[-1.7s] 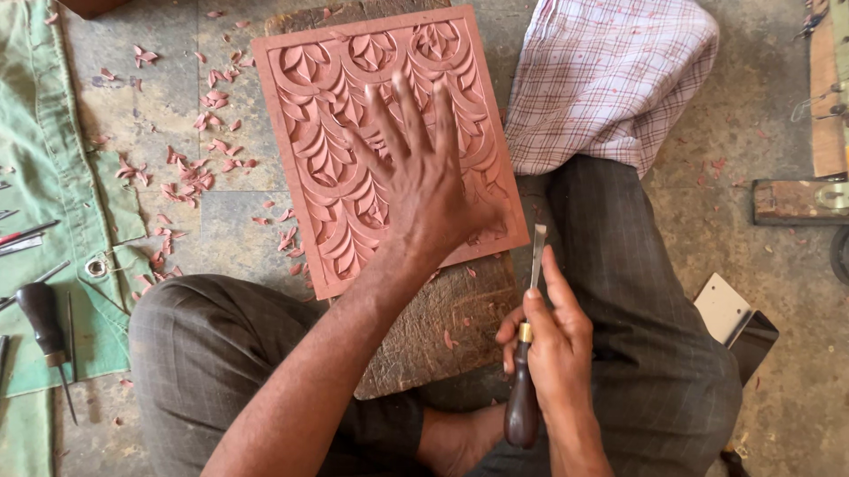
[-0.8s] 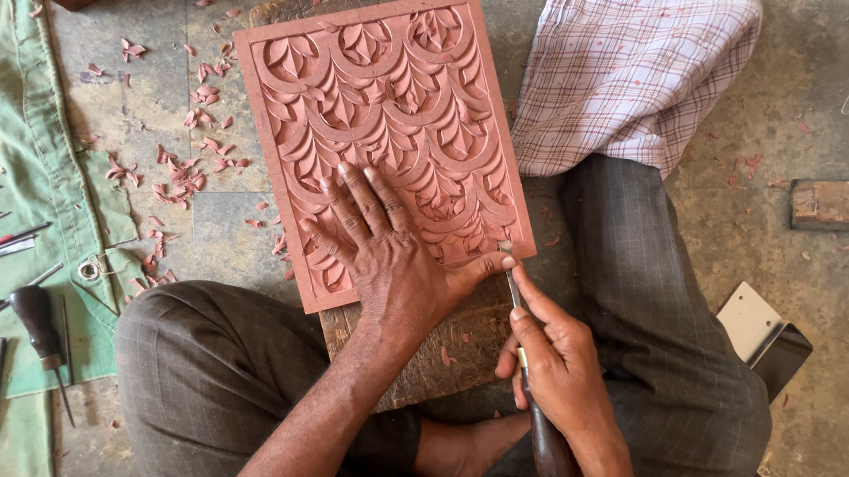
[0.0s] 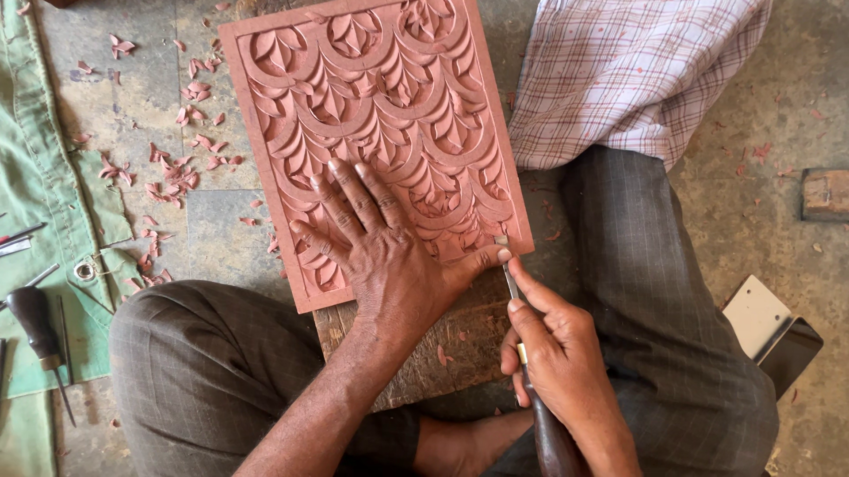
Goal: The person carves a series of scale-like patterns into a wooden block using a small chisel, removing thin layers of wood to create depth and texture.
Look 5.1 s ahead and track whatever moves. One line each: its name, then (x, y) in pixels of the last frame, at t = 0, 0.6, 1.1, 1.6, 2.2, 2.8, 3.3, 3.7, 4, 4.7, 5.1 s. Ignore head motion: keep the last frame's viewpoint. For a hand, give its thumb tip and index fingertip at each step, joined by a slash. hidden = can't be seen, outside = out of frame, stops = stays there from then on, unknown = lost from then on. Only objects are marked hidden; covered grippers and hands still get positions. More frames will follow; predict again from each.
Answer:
chisel with dark wooden handle and brass ferrule: (523, 358) (514, 352) (506, 346) (527, 354) (502, 339) (523, 348) (490, 339) (505, 349) (500, 346) (495, 341) (462, 329)
left hand: (503, 255)/(357, 170) (494, 247)/(353, 168) (494, 244)/(354, 165) (499, 254)/(352, 168) (489, 240)/(356, 165) (494, 248)/(353, 165) (486, 239)/(353, 167) (487, 245)/(356, 164) (484, 240)/(355, 164) (484, 238)/(350, 162) (474, 227)/(351, 162)
right hand: (510, 304)/(505, 256) (502, 294)/(497, 246) (493, 283)/(494, 236) (508, 299)/(498, 253) (490, 281)/(491, 234) (503, 289)/(492, 246) (487, 282)/(492, 235) (494, 290)/(494, 244) (488, 285)/(487, 239) (485, 280)/(483, 237) (469, 271)/(480, 227)

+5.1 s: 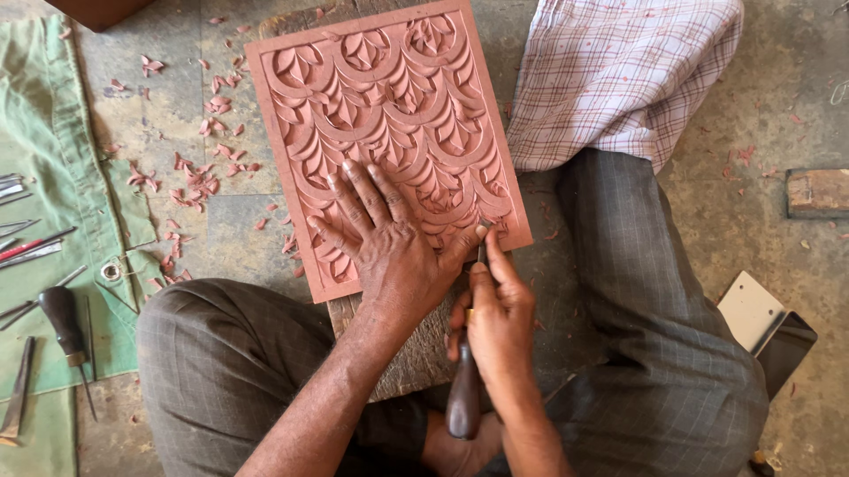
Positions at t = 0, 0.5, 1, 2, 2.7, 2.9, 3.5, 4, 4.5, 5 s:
chisel with dark wooden handle and brass ferrule: (471, 326) (482, 330) (474, 329) (522, 339) (507, 341) (505, 342) (505, 343) (504, 334) (507, 338) (497, 338)
left hand: (481, 229)/(368, 169) (484, 230)/(368, 169) (481, 231)/(367, 169) (464, 143)/(390, 52) (501, 253)/(365, 186) (499, 252)/(365, 185) (499, 246)/(368, 184) (496, 240)/(366, 184) stops
right hand: (478, 270)/(487, 230) (484, 271)/(487, 233) (478, 268)/(483, 230) (527, 299)/(539, 250) (497, 302)/(503, 251) (499, 298)/(502, 249) (499, 294)/(504, 243) (495, 281)/(501, 235) (497, 288)/(498, 243) (491, 289)/(500, 239)

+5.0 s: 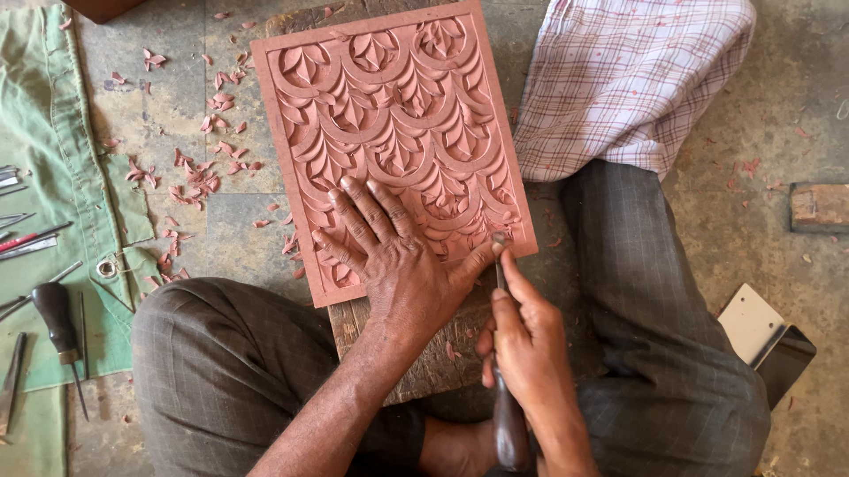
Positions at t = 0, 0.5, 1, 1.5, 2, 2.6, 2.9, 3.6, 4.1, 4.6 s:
chisel with dark wooden handle and brass ferrule: (499, 347) (488, 340) (503, 341) (563, 331) (578, 328) (577, 325) (582, 319) (572, 319) (500, 327) (567, 317)
left hand: (496, 249)/(367, 187) (493, 243)/(368, 187) (497, 246)/(365, 188) (533, 289)/(492, 197) (534, 301)/(532, 282) (508, 292)/(519, 253) (506, 290)/(519, 253) (506, 282)/(514, 251) (484, 257)/(495, 243) (502, 272)/(517, 229)
right hand: (495, 297)/(503, 246) (487, 286)/(497, 241) (497, 289)/(504, 241) (563, 293)/(580, 246) (570, 291)/(570, 234) (548, 286)/(528, 240) (548, 281)/(526, 238) (542, 277)/(519, 241) (502, 279)/(502, 232) (565, 270)/(575, 215)

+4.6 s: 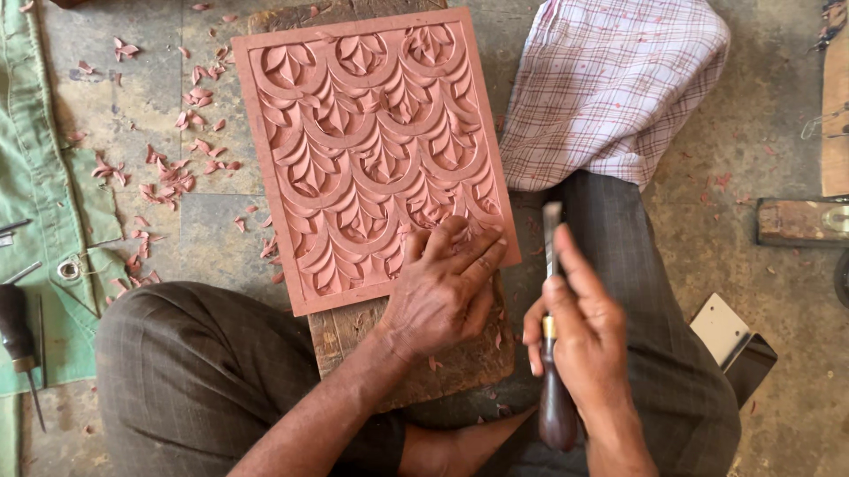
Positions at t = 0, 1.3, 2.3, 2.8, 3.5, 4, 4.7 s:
chisel with dark wooden handle and brass ferrule: (549, 327) (558, 331) (490, 338) (446, 319) (503, 339) (503, 338) (471, 333)
left hand: (486, 281)/(502, 239) (484, 299)/(501, 257) (473, 275)/(483, 255) (433, 234)/(451, 213) (463, 199)/(388, 127) (490, 247)/(366, 161) (485, 237)/(365, 158)
right hand: (549, 282)/(558, 227) (525, 286)/(506, 248) (486, 285)/(479, 248) (462, 259)/(467, 223) (501, 294)/(503, 244) (493, 286)/(493, 244) (476, 281)/(484, 235)

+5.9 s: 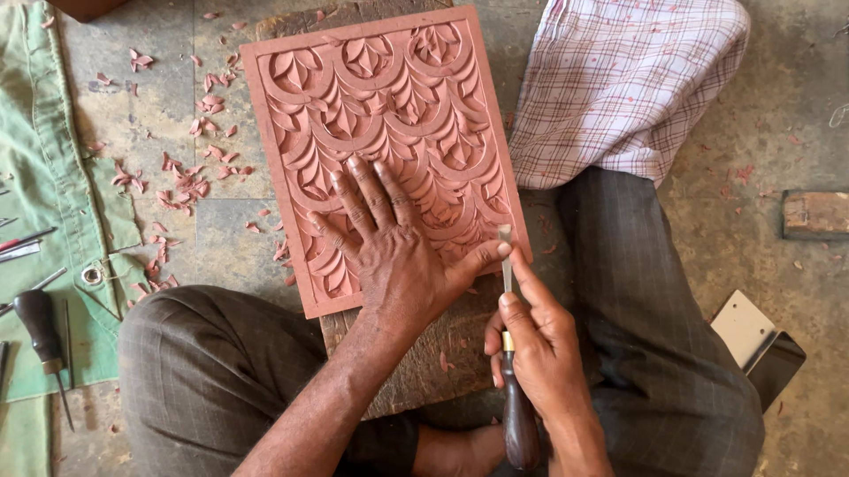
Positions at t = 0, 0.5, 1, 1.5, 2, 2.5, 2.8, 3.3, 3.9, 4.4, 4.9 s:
chisel with dark wooden handle and brass ferrule: (509, 346) (525, 338) (519, 338) (448, 314) (491, 316) (508, 336) (513, 336) (503, 329) (454, 297) (491, 331) (490, 325)
left hand: (499, 251)/(374, 169) (497, 251)/(373, 168) (496, 246)/(373, 167) (473, 228)/(372, 163) (463, 233)/(384, 146) (474, 198)/(356, 117) (492, 250)/(363, 156) (487, 239)/(361, 155) (452, 217)/(365, 144) (474, 133)/(386, 36) (487, 240)/(361, 145)
right hand: (505, 298)/(511, 245) (512, 291)/(496, 248) (505, 285)/(491, 247) (464, 258)/(478, 218) (512, 269)/(543, 216) (504, 284)/(505, 241) (503, 284)/(495, 246) (497, 274)/(492, 237) (472, 240)/(488, 210) (498, 282)/(504, 238) (491, 271)/(485, 234)

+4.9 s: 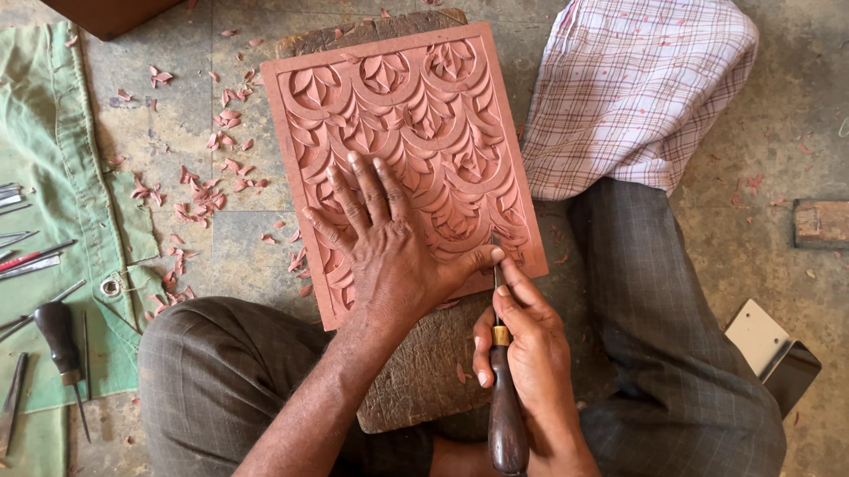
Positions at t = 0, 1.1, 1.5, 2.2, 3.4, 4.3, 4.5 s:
chisel with dark wooden handle and brass ferrule: (500, 344) (522, 328) (493, 346) (474, 331) (567, 341) (523, 360) (522, 359)
left hand: (496, 258)/(370, 164) (494, 230)/(427, 97) (498, 256)/(377, 152) (493, 250)/(377, 154) (477, 299)/(477, 273) (500, 320)/(519, 275) (497, 316)/(516, 271)
right hand: (501, 290)/(494, 251) (542, 276)/(565, 228) (500, 290)/(496, 251) (488, 277)/(486, 240) (556, 310)/(544, 254) (516, 319)/(519, 271) (513, 315)/(515, 271)

